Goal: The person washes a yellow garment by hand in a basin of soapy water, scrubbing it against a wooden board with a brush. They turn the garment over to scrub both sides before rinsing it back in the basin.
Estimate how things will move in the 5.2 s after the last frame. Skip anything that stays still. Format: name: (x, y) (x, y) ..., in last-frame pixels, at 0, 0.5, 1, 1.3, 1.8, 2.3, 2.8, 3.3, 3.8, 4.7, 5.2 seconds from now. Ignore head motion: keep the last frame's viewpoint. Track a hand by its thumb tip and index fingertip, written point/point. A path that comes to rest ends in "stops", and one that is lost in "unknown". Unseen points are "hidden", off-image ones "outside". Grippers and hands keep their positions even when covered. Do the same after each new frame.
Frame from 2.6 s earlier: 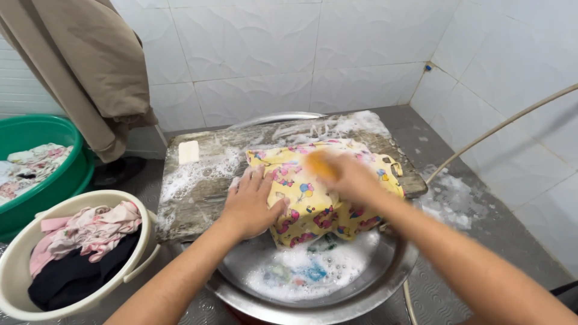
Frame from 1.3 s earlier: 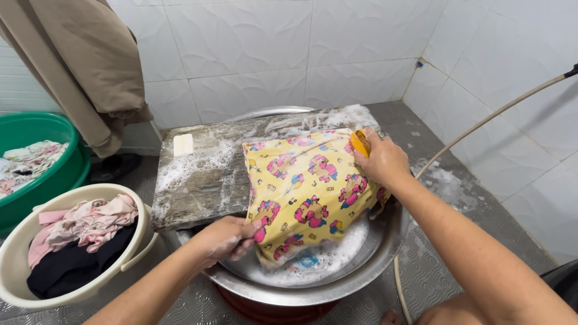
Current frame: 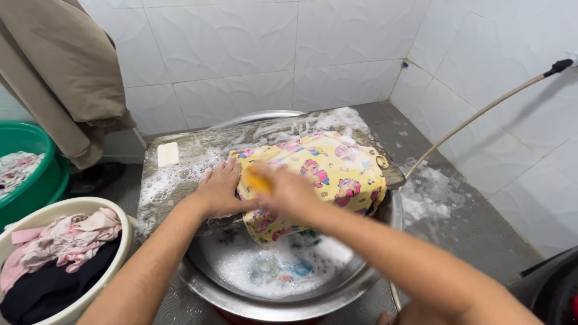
orange scrub brush: (258, 181) (247, 189) (255, 186) (296, 157) (256, 175) (241, 167) (290, 144) (330, 158) (313, 189) (315, 191) (338, 160)
left hand: (260, 207)/(238, 161) (251, 216)/(238, 168) (252, 216)/(230, 166) (250, 217)/(228, 169) (247, 220)/(224, 168) (248, 221)/(216, 168) (247, 221)/(214, 168) (268, 184)/(268, 163) (280, 181)/(274, 158) stops
right hand: (259, 196)/(258, 168) (263, 192)/(259, 165) (260, 195)/(259, 165) (296, 174)/(306, 165) (261, 191)/(258, 162) (244, 180)/(239, 152) (286, 155)/(295, 131) (327, 173)/(332, 149) (310, 205)/(309, 175) (316, 201)/(318, 171) (338, 173)/(341, 151)

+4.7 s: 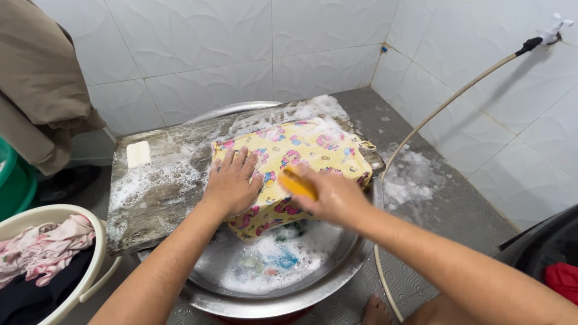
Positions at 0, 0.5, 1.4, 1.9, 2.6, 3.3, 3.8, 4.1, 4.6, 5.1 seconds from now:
yellow patterned garment: (289, 173) (289, 173) (289, 173) (289, 173) (289, 173) (289, 173) (291, 174) (291, 174) (272, 151) (283, 159)
orange scrub brush: (297, 184) (319, 151) (291, 131) (302, 123) (249, 161) (288, 131) (339, 122) (316, 131) (300, 86) (305, 91)
left hand: (259, 177)/(252, 152) (257, 178)/(250, 153) (228, 166)/(221, 143) (225, 168)/(220, 147) (221, 171)/(217, 148) (214, 175)/(210, 151) (225, 159)/(209, 131) (216, 139)/(212, 137) (174, 93)/(172, 96) (211, 120)/(202, 117)
right hand: (298, 195)/(299, 164) (319, 164)/(322, 142) (292, 144)/(290, 124) (292, 137)/(297, 116) (251, 177)/(246, 145) (285, 142)/(295, 150) (332, 131)/(355, 123) (319, 147)/(328, 128) (304, 108)/(313, 86) (310, 112)/(318, 86)

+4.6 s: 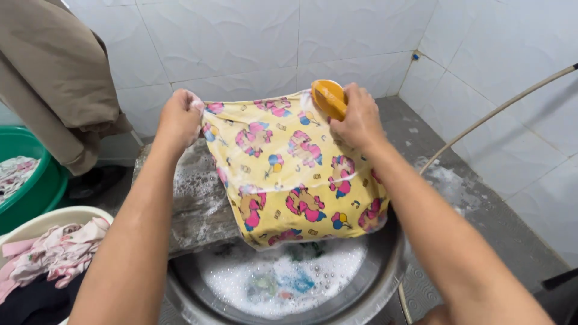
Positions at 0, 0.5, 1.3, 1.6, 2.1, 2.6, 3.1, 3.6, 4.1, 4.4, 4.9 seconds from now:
yellow patterned garment: (296, 170) (307, 178) (307, 191) (308, 186) (308, 186) (308, 186) (308, 186) (304, 187) (304, 182) stops
orange scrub brush: (330, 99) (334, 104) (376, 159) (311, 170) (275, 204) (277, 193) (289, 180) (310, 157) (327, 145) (266, 223) (302, 208)
left hand: (199, 102)/(197, 105) (234, 131)/(225, 127) (252, 255)/(252, 274) (252, 224)/(229, 233) (265, 231)/(244, 183) (254, 242)/(237, 189) (254, 239)/(237, 185) (236, 236)/(238, 231) (238, 235)/(239, 230) (250, 233)/(247, 200) (248, 233)/(247, 192)
right hand: (332, 123)/(343, 100) (338, 127)/(348, 100) (374, 174)/(388, 147) (308, 182)/(328, 169) (281, 224)/(274, 187) (284, 211)/(283, 179) (292, 201)/(291, 166) (310, 173)/(311, 145) (318, 159)/(324, 138) (271, 245)/(263, 203) (306, 224)/(306, 188)

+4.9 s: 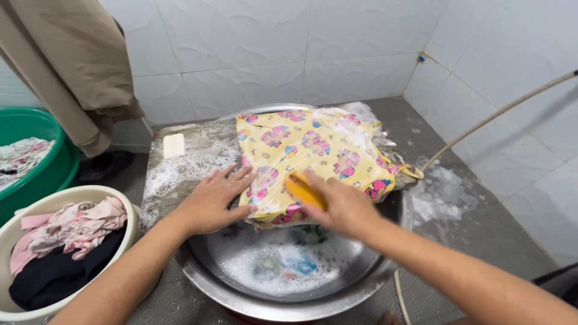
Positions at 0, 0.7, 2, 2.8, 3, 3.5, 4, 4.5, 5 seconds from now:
orange scrub brush: (304, 190) (364, 142) (284, 150) (295, 136) (295, 136) (296, 137) (280, 166) (250, 125) (355, 134)
left hand: (254, 211)/(253, 173) (251, 210)/(246, 170) (250, 217)/(222, 161) (250, 218)/(224, 163) (251, 217)/(224, 162) (251, 217)/(224, 162) (251, 216)/(224, 164) (253, 217)/(221, 164) (256, 218)/(246, 167)
right hand: (308, 205)/(309, 171) (360, 153)/(366, 129) (285, 165)/(288, 137) (297, 148)/(304, 121) (296, 148)/(304, 120) (297, 150)/(304, 122) (284, 183)/(280, 159) (249, 144)/(252, 124) (344, 147)/(356, 139)

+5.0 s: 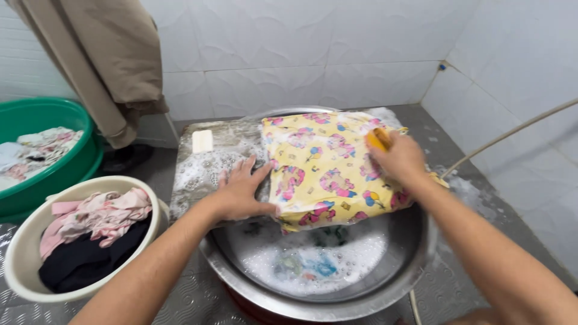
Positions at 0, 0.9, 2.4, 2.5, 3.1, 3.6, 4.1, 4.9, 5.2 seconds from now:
orange scrub brush: (378, 141) (393, 150) (342, 174) (388, 146) (357, 131) (318, 155) (301, 153) (322, 157) (374, 131)
left hand: (278, 217)/(268, 166) (291, 185)/(286, 161) (292, 187)/(287, 162) (292, 186)/(285, 162) (300, 178)/(296, 155) (301, 177)/(284, 152) (285, 170)/(277, 145) (281, 169)/(270, 144) (283, 168)/(271, 143)
right hand: (368, 153)/(379, 145) (387, 160)/(400, 146) (340, 187)/(346, 165) (380, 155)/(390, 142) (354, 141)/(359, 122) (323, 162)/(330, 143) (306, 163)/(308, 142) (323, 172)/(327, 156) (361, 149)/(365, 140)

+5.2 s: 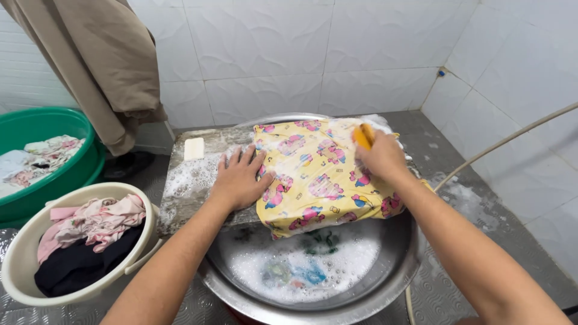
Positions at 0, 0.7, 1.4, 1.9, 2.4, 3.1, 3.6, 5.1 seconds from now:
orange scrub brush: (364, 137) (282, 143) (351, 122) (293, 124) (287, 133) (368, 151) (373, 147) (375, 144)
left hand: (273, 175)/(262, 149) (271, 174)/(259, 149) (273, 173)/(255, 151) (271, 173)/(255, 152) (273, 174)/(254, 151) (269, 173)/(249, 162) (251, 151)/(259, 156) (254, 161)/(256, 141)
right hand: (351, 155)/(355, 146) (280, 155)/(288, 144) (340, 137)/(350, 123) (293, 132)/(299, 124) (285, 148)/(294, 137) (360, 166)/(373, 158) (365, 158)/(383, 152) (366, 156)/(385, 150)

